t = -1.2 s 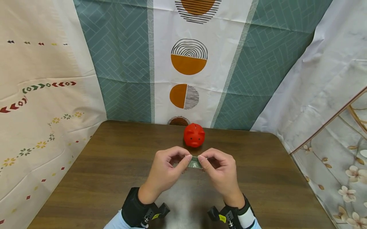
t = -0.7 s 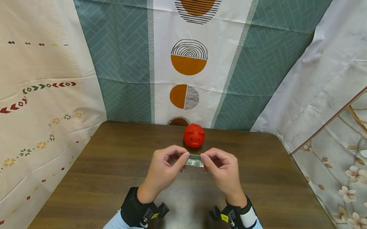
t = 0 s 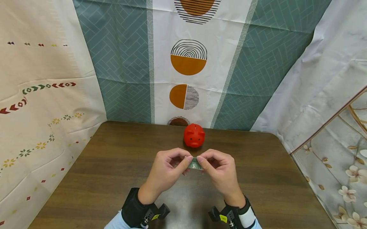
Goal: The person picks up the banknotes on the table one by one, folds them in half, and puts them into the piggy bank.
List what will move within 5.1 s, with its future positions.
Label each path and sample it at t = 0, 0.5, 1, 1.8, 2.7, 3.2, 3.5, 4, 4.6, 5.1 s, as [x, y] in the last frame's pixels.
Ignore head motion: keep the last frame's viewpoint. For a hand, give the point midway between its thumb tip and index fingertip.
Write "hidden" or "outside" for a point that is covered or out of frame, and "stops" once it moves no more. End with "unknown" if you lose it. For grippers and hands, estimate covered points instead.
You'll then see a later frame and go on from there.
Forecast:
green folded banknote: [195, 163] [194, 165] [195, 156] [195, 158] [195, 162] [195, 160] stops

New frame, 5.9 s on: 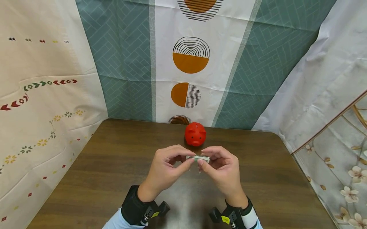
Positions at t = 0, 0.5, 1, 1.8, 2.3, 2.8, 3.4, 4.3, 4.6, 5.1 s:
left hand: [193, 159] [191, 158] [188, 152] [193, 162] [192, 161] [189, 160] [193, 160] [188, 157] [187, 152] [191, 158]

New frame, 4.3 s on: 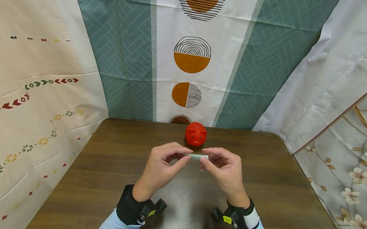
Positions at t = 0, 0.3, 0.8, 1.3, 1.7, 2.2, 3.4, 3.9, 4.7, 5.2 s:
green folded banknote: [197, 156] [196, 154] [198, 158] [197, 160] [197, 159] [196, 159] [198, 159] [195, 150] [202, 123] [200, 125]
left hand: [189, 157] [188, 152] [192, 157] [193, 162] [192, 160] [191, 161] [192, 160] [191, 149] [195, 130] [194, 132]
right hand: [200, 157] [201, 157] [199, 160] [196, 163] [199, 161] [200, 160] [201, 159] [200, 153] [202, 120] [199, 123]

